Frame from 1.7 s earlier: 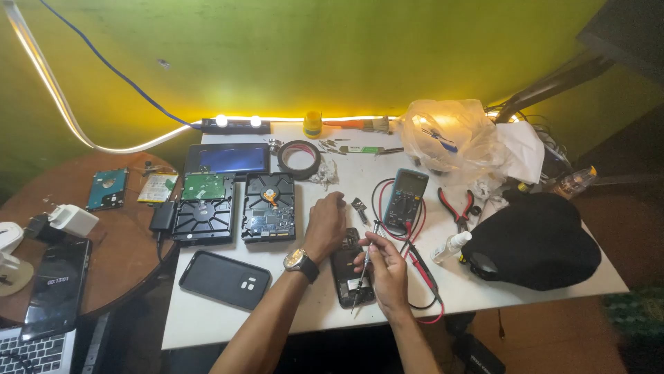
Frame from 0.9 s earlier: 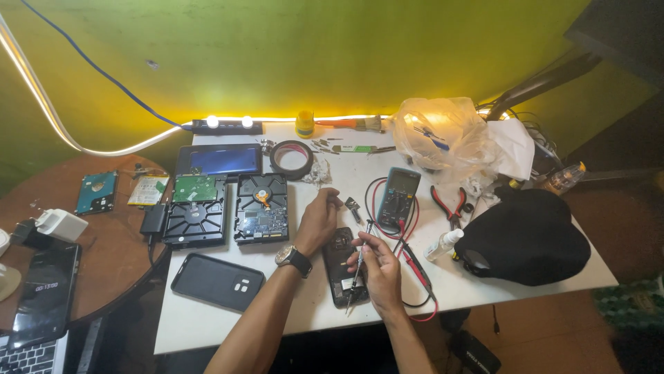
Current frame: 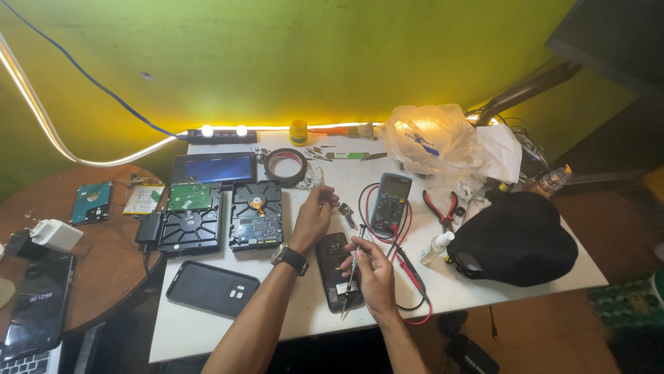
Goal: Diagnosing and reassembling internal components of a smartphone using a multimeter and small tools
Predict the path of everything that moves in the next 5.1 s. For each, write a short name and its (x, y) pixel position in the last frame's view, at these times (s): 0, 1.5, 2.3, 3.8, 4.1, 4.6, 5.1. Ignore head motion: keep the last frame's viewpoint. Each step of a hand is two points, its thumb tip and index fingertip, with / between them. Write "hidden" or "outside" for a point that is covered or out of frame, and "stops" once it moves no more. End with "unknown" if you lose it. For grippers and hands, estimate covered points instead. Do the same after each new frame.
precision screwdriver: (353, 270) (370, 247) (353, 239) (339, 245) stops
opened black smartphone: (338, 272) (332, 241) stops
left hand: (325, 203)/(333, 191) (337, 276)/(323, 236) (333, 274)/(323, 234) (335, 276)/(325, 233) (334, 275)/(323, 234) (333, 275)/(323, 234) (338, 276)/(329, 238)
right hand: (358, 252)/(352, 238) (374, 241)/(417, 222) (348, 239)/(368, 214) (332, 249)/(335, 223) (339, 248)/(343, 219) stops

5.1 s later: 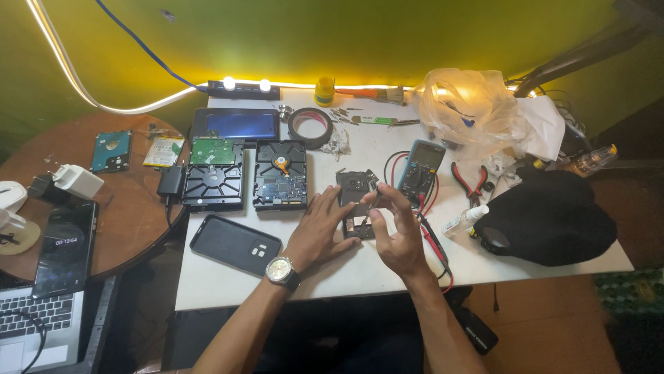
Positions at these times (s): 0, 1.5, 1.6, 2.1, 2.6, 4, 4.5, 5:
precision screwdriver: (371, 207) (373, 206) (374, 206) (388, 205) (400, 201) (374, 204) (389, 202) (391, 205)
opened black smartphone: (357, 206) (356, 206) (357, 206) (357, 206) (357, 203) (361, 230) stops
left hand: (362, 242)/(354, 203) (362, 243)/(355, 204) (361, 243)/(354, 204) (359, 236)/(354, 212) (363, 223)/(358, 223) (356, 217)/(349, 209) (332, 186)/(339, 174) (333, 188)/(338, 184)
right hand: (373, 211)/(381, 182) (369, 210)/(384, 183) (377, 210)/(386, 178) (389, 207)/(415, 175) (404, 202)/(440, 175) (373, 207)/(373, 198) (386, 205)/(385, 192) (388, 205)/(381, 197)

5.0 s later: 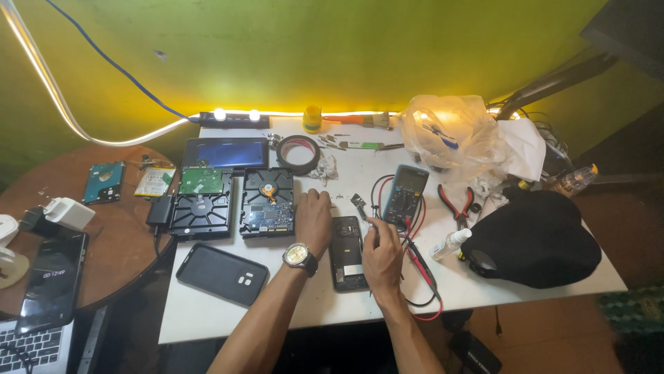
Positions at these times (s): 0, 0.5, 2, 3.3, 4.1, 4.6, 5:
opened black smartphone: (348, 255) (348, 255) (348, 255) (344, 232) stops
left hand: (320, 213)/(325, 209) (339, 197)/(340, 200) (327, 213)/(332, 206) (353, 271)/(345, 223) stops
right hand: (374, 229)/(367, 221) (375, 228)/(369, 219) (374, 227)/(369, 218) (371, 230)/(413, 203) (366, 234)/(396, 211) (366, 233)/(396, 211) (360, 238)/(385, 215)

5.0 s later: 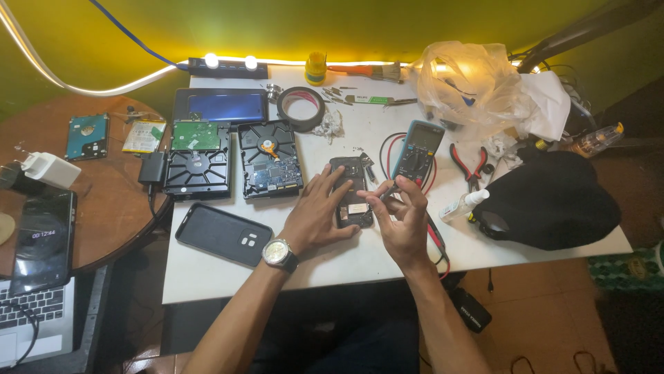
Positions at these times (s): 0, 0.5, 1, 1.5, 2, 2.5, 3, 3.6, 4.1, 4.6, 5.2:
left hand: (359, 230)/(352, 183) (359, 230)/(351, 184) (359, 231)/(351, 185) (357, 232)/(357, 215) (356, 231)/(363, 210) (357, 229)/(368, 197) (359, 226)/(360, 194) (356, 219)/(354, 200) (353, 219)/(373, 199) (352, 214)/(357, 205) (347, 211)/(349, 209)
right hand: (371, 199)/(401, 174) (371, 200)/(396, 175) (360, 204)/(382, 169) (374, 194)/(392, 161) (368, 198)/(391, 162) (374, 197)/(403, 163) (379, 197)/(405, 170) (377, 195)/(401, 168) stops

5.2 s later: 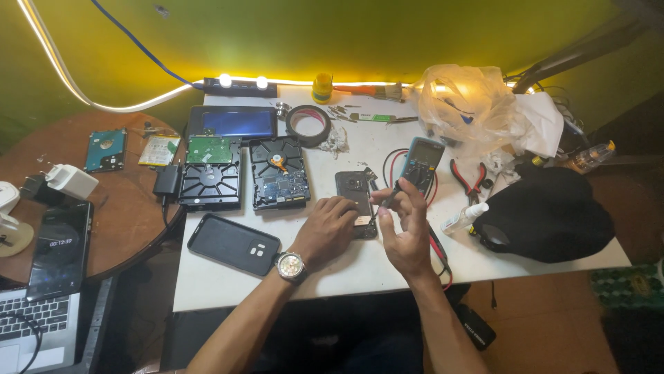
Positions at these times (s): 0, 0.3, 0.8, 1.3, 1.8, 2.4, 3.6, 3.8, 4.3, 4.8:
precision screwdriver: (386, 203) (390, 203) (406, 202) (432, 194) (442, 199) (427, 208) (402, 214) (402, 215) (401, 213) (393, 210)
left hand: (353, 223)/(355, 221) (354, 223)/(355, 220) (371, 229)/(368, 225) (388, 214)/(381, 211) (367, 159)/(367, 164) (361, 192)/(362, 181) (366, 216)/(369, 210) stops
right hand: (385, 208)/(402, 178) (390, 208)/(409, 174) (410, 204)/(446, 172) (436, 198)/(477, 174) (442, 205)/(484, 187) (425, 214)/(458, 193) (402, 217)/(429, 194) (397, 219)/(423, 196) (394, 214)/(422, 193) (391, 214)/(406, 186)

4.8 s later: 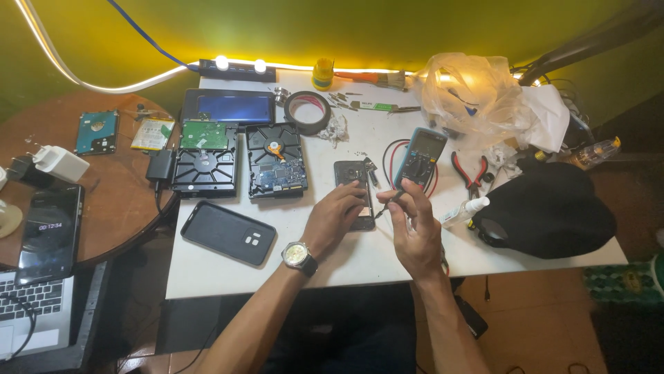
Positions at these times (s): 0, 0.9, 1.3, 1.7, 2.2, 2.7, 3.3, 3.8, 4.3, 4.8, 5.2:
precision screwdriver: (391, 203) (391, 202) (393, 197) (394, 198) (392, 201) (394, 198) (398, 199) (397, 200) (404, 199) (412, 203) (422, 207)
left hand: (364, 208)/(365, 204) (345, 196)/(347, 191) (345, 195)/(347, 191) (345, 195)/(348, 192) (342, 195)/(347, 191) (342, 194)/(347, 190) (341, 195)/(347, 192) (341, 195)/(347, 191) (366, 212)/(364, 210) (371, 225)/(370, 220) (373, 223)/(369, 218)
right hand: (389, 207)/(405, 179) (388, 203)/(409, 178) (394, 201)/(412, 171) (385, 202)/(410, 173) (397, 202)/(411, 175) (400, 200)/(415, 170) (397, 199)/(420, 171) (392, 201)/(419, 171) (406, 202)/(435, 171) (416, 204)/(447, 175) (426, 209)/(458, 182)

